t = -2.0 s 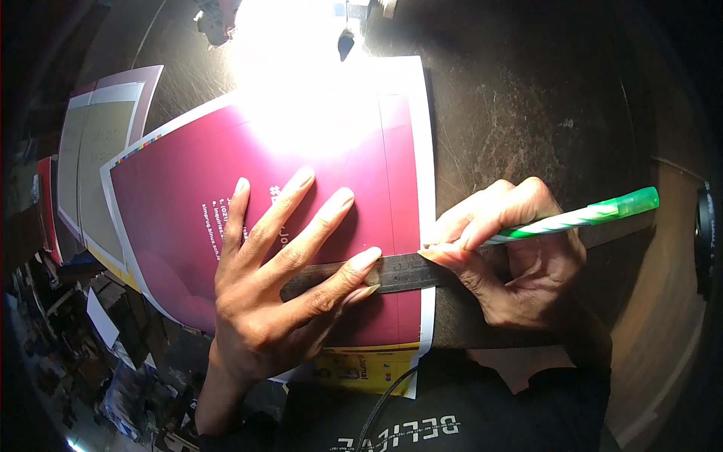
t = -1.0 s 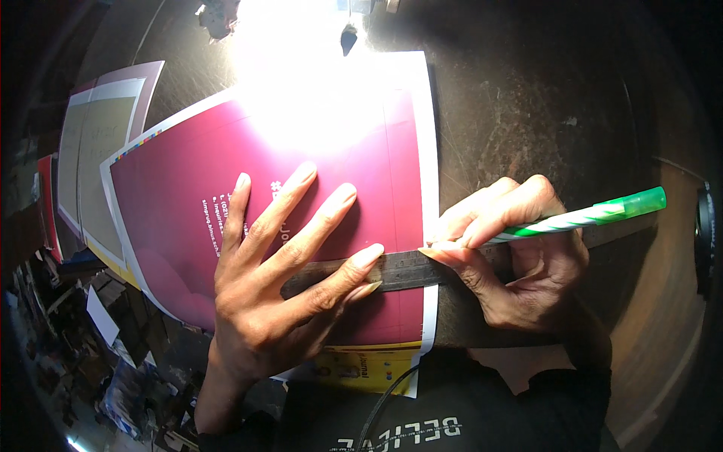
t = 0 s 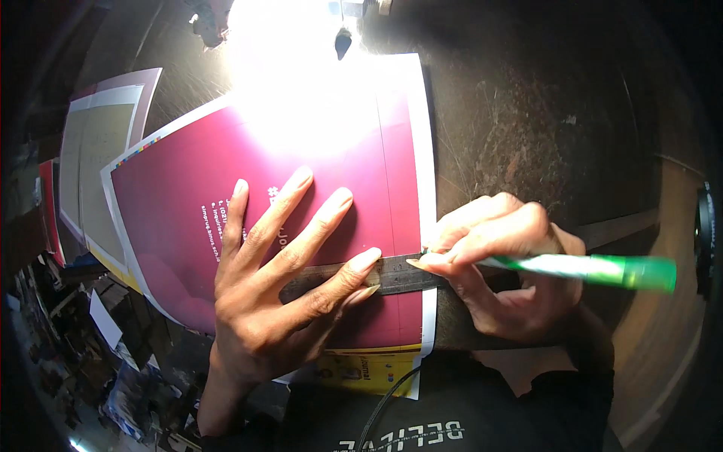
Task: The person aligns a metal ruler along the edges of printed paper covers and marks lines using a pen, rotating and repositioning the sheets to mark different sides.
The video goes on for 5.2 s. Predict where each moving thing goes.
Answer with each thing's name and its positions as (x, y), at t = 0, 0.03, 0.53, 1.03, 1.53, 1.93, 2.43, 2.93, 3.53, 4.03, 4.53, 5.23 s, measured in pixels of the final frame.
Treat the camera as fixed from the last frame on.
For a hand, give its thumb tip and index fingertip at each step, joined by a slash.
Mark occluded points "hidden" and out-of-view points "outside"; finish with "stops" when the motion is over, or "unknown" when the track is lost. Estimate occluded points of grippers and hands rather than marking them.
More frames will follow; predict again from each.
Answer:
magenta and yellow printed journal cover: hidden hidden (290, 259) (260, 149) (270, 140) (282, 148) (288, 145) (288, 152) (288, 152) (286, 157) (290, 162) (290, 161)
green and white pen: (559, 267) (558, 276) (598, 254) (617, 263) (594, 322) (592, 322) (657, 299) (543, 230) (546, 234) (545, 239) (540, 247) (545, 246)
graduated steel ruler: hidden hidden (479, 265) (478, 203) (482, 275) (478, 275) (483, 278) (466, 281) (461, 280) stops
right hand: (430, 263)/(459, 251) (428, 267)/(457, 257) (569, 266)/(593, 241) (596, 237)/(609, 245) (534, 290)/(562, 249) (543, 278)/(563, 250) (647, 305)/(644, 262) (445, 281)/(479, 252) (434, 275)/(481, 246) (438, 274)/(485, 251) (441, 279)/(477, 255) (446, 273)/(488, 251)

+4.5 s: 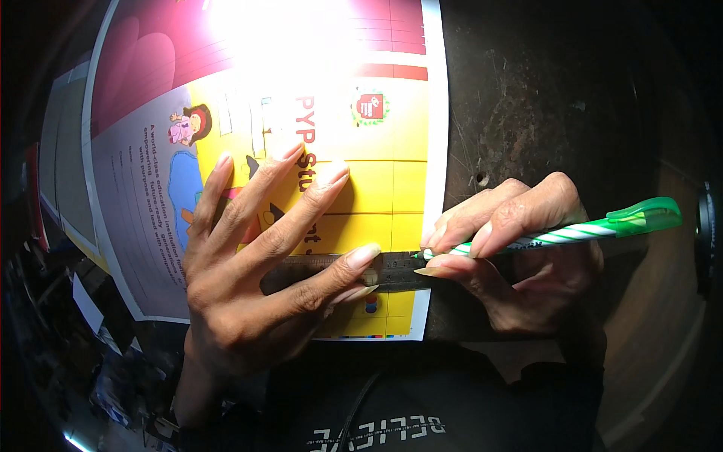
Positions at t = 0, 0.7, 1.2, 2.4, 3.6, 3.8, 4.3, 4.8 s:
magenta and yellow printed journal cover: (269, 127) (269, 125) (268, 126) (243, 133) (338, 303) (347, 289) (349, 310) (339, 302)
green and white pen: (550, 237) (556, 236) (555, 243) (605, 233) (622, 316) (589, 336) (552, 334) (546, 347)
graduated steel ruler: (452, 269) (453, 269) (452, 270) (465, 252) (558, 108) stops
plain dark metal straightedge: hidden hidden hidden hidden hidden (460, 155) (368, 219) (364, 233)
left hand: (352, 289)/(366, 252) (353, 291)/(365, 254) (353, 294)/(363, 253) (212, 123)/(225, 86) (357, 249)/(191, 163) (349, 202)/(177, 149) (326, 213)/(165, 162) (335, 228)/(165, 171)
right hand: (435, 265)/(480, 240) (441, 259)/(492, 237) (437, 266)/(483, 244) (578, 253)/(604, 217) (614, 294)/(621, 284) (568, 311)/(581, 287) (520, 306)/(542, 274) (514, 316)/(539, 283)

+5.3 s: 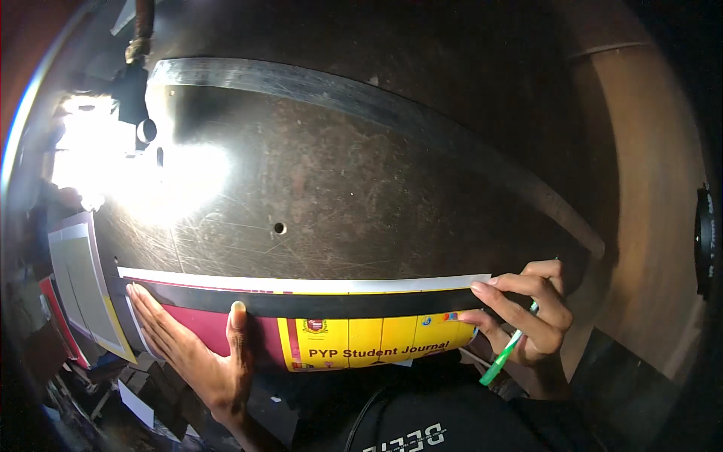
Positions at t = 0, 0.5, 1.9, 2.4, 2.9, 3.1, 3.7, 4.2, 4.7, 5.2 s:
magenta and yellow printed journal cover: (282, 333) hidden hidden (278, 340) (272, 339) (291, 335) (267, 337) (265, 349) (265, 346) (293, 328)
green and white pen: (513, 342) (511, 343) (522, 336) (512, 344) (513, 341) (520, 348) (558, 295) (130, 225) (135, 245) (503, 299)
plain dark metal straightedge: (294, 306) (292, 312) (302, 284) (282, 314) (291, 312) (289, 303) (257, 290) (230, 292) (238, 296) (287, 288)
right hand: (461, 320)/(476, 286) (460, 319)/(470, 296) (495, 297)/(499, 279) (461, 317)/(470, 298) (460, 320)/(470, 298) (481, 310)/(485, 296) (506, 335)/(496, 247) (124, 260)/(121, 250) (129, 280)/(136, 269) (447, 303)/(434, 294)

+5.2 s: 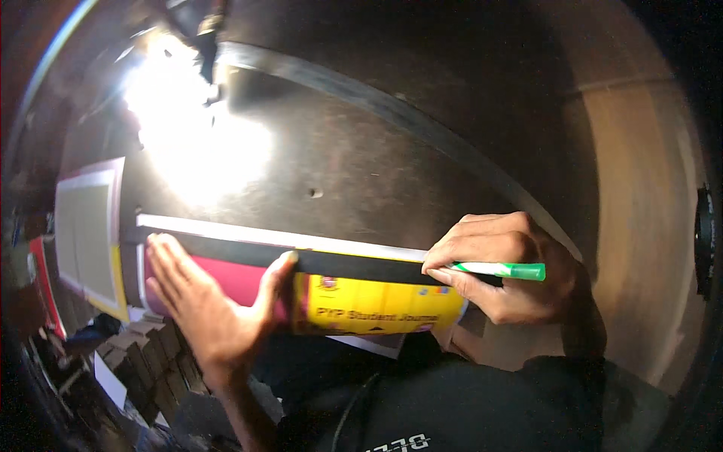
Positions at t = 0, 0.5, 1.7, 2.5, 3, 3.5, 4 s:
magenta and yellow printed journal cover: (299, 299) (288, 299) (292, 296) (273, 270) (256, 267) (238, 285) (253, 286)
green and white pen: (491, 269) (503, 290) (514, 260) (516, 279) (574, 205) (502, 162) (605, 175)
graduated steel ruler: (435, 133) (435, 133) (435, 133) (435, 133) (435, 133) (375, 93) (466, 34)
plain dark metal straightedge: (299, 261) (296, 268) (300, 274) (360, 231) (440, 81) hidden hidden
left hand: (273, 263)/(160, 236) (255, 267)/(152, 240) (293, 288)/(181, 268) (315, 227)/(198, 190) (349, 257)/(303, 151) (288, 275)/(200, 251) (304, 336)/(318, 282)
right hand: (445, 272)/(436, 262) (487, 281)/(473, 273) (484, 286)/(510, 258) (485, 291)/(511, 281) (554, 193)/(558, 174) (474, 166)/(497, 153) (593, 145)/(581, 157)

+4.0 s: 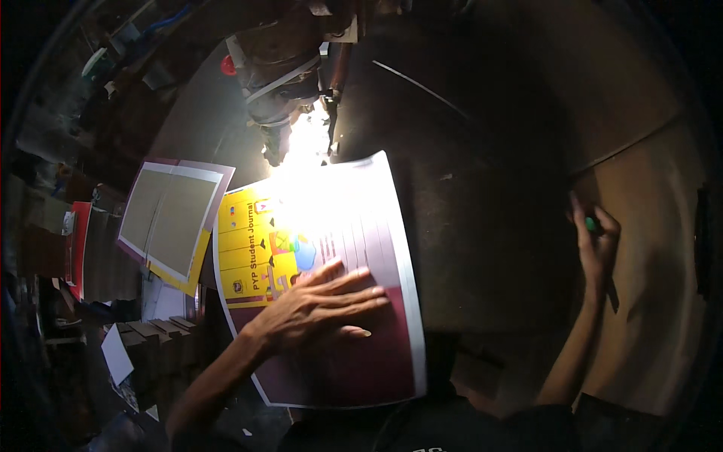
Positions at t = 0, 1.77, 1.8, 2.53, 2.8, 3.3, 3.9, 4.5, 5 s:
magenta and yellow printed journal cover: (322, 288) (319, 264) (320, 264) (317, 262) (321, 263) (319, 263) (319, 264) (319, 266) (308, 276)
green and white pen: (591, 224) (516, 272) (516, 272) (430, 229) (426, 218) (427, 225) (427, 228) (468, 223) (549, 250)
graduated steel ruler: (486, 133) (386, 240) (386, 239) (389, 264) (391, 264) (389, 267) (386, 268) (398, 265) (428, 236)
left hand: (353, 335)/(372, 296) (348, 289)/(355, 264) (348, 289)/(355, 264) (343, 292)/(351, 265) (349, 295)/(353, 270) (349, 297)/(351, 273) (345, 297)/(350, 271) (347, 296)/(353, 272) (299, 293)/(290, 250)
right hand: (579, 202)/(573, 213) (476, 278)/(484, 256) (476, 278)/(485, 256) (440, 232)/(434, 230) (389, 252)/(395, 230) (386, 261)/(398, 235) (384, 259)/(399, 237) (465, 226)/(457, 223) (534, 243)/(538, 243)

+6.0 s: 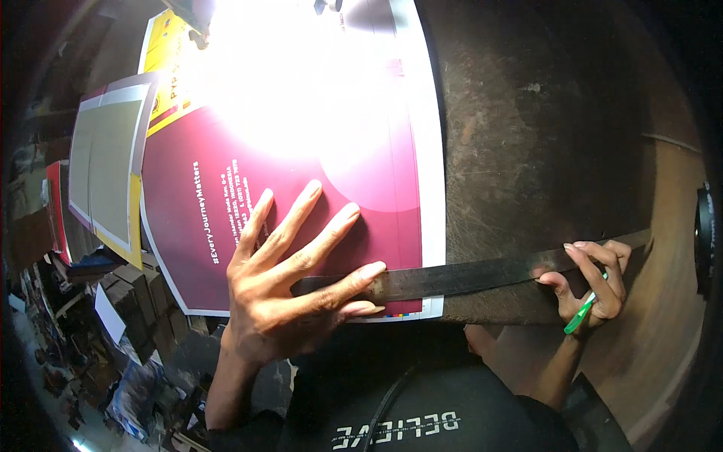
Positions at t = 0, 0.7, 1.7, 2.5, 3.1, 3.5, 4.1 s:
magenta and yellow printed journal cover: (288, 153) (297, 159) (299, 155) (301, 159) (294, 137) (297, 238) (342, 216)
green and white pen: (586, 305) (585, 307) (535, 235) (532, 234) (631, 220) (623, 251) (631, 175)
graduated steel ruler: (480, 275) (476, 279) (466, 283) (461, 288) (493, 262) (546, 81) (526, 108)
left hand: (365, 300)/(378, 265) (371, 301)/(371, 271) (368, 298)/(369, 271) (367, 301)/(367, 271) (244, 138)/(250, 107) (308, 246)/(231, 203) (313, 241)/(345, 205)
right hand: (538, 278)/(570, 244) (544, 276)/(570, 249) (444, 270)/(468, 243) (437, 264)/(454, 248) (619, 231)/(623, 202) (607, 211)/(622, 233) (630, 162)/(630, 162)

